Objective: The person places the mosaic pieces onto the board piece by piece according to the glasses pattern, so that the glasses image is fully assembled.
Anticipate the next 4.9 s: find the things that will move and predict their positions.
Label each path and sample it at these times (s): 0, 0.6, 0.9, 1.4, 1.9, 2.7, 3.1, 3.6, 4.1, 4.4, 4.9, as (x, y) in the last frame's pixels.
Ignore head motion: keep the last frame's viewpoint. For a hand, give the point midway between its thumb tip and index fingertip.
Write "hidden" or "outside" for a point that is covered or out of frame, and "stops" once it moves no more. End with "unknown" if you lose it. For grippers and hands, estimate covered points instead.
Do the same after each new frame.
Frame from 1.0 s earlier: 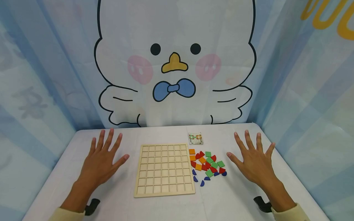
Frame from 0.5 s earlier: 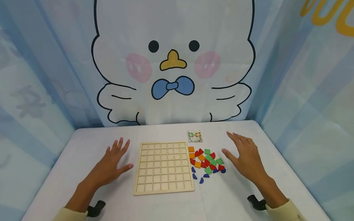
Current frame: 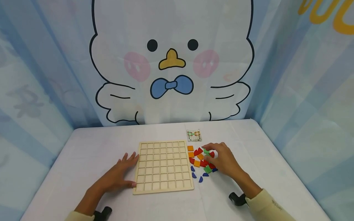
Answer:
orange square tile: (200, 157) (200, 157) (200, 157) (200, 158) (197, 155) (184, 154) stops
right hand: (204, 152) (200, 155) (200, 156) (201, 158) (197, 153) (185, 152) (185, 152) (191, 147) (196, 151) (196, 153) (199, 156)

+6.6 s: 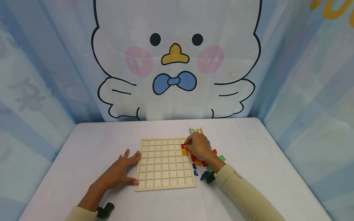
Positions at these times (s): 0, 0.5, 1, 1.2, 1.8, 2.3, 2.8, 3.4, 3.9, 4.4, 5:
orange square tile: (192, 146) (192, 146) (192, 147) (192, 144) (180, 145) stops
red quarter-circle tile: hidden hidden hidden hidden hidden hidden hidden (202, 147) (197, 147) (187, 144) (172, 146)
right hand: (185, 145) (194, 143) (193, 145) (193, 142) (181, 143) (179, 144) (188, 140) (202, 145) (199, 144) (188, 142) (174, 144)

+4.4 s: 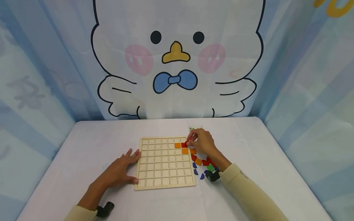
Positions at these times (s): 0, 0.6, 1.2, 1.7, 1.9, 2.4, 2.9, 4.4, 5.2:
red quarter-circle tile: (187, 143) (173, 146) stops
orange square tile: (193, 151) (193, 151) (193, 151) (193, 151) (193, 151) (193, 151) (190, 148) (171, 152) (171, 152)
right hand: (188, 141) (174, 143) (175, 143) (190, 143) (193, 147) (194, 149) (191, 145) (179, 147) (193, 156)

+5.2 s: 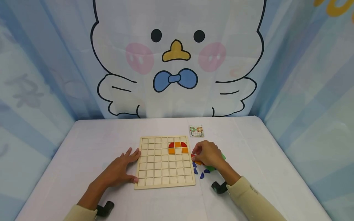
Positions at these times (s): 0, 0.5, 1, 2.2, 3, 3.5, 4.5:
red quarter-circle tile: (194, 157) (193, 152) (190, 148) (172, 156) stops
orange square tile: (199, 162) (199, 162) (199, 162) hidden (198, 161) (196, 158) (179, 156)
right hand: (193, 155) (194, 152) (191, 148) (174, 155) (196, 156) (197, 157) (181, 153)

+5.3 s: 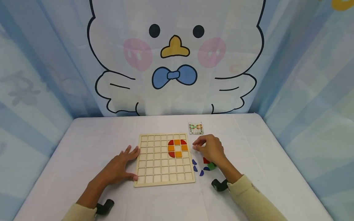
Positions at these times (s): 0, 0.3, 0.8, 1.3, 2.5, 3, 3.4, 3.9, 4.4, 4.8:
red quarter-circle tile: hidden hidden (214, 147) (211, 145) (185, 153) stops
blue semicircle tile: (194, 162) (194, 162) (194, 162) (194, 162) (194, 162) (194, 162) (194, 162) (195, 162) (194, 156) (194, 155)
right hand: (194, 145) (207, 144) (215, 147) (214, 145) (187, 152) (191, 148) (196, 155) (196, 160) (196, 157) (193, 155)

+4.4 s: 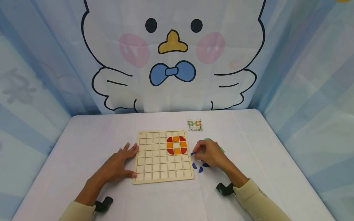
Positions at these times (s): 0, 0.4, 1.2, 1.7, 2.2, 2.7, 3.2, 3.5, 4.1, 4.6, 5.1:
blue semicircle tile: (193, 153) (192, 152) (187, 157) (183, 158) stops
blue semicircle tile: (194, 166) (194, 166) (194, 166) (194, 166) (194, 166) (194, 165) (195, 162) (193, 159) (191, 156) (187, 161) (185, 165)
right hand: (194, 154) (192, 153) (185, 154) (183, 156) (191, 157) (194, 164) (195, 162) (194, 159) (191, 156) (187, 161) (184, 164)

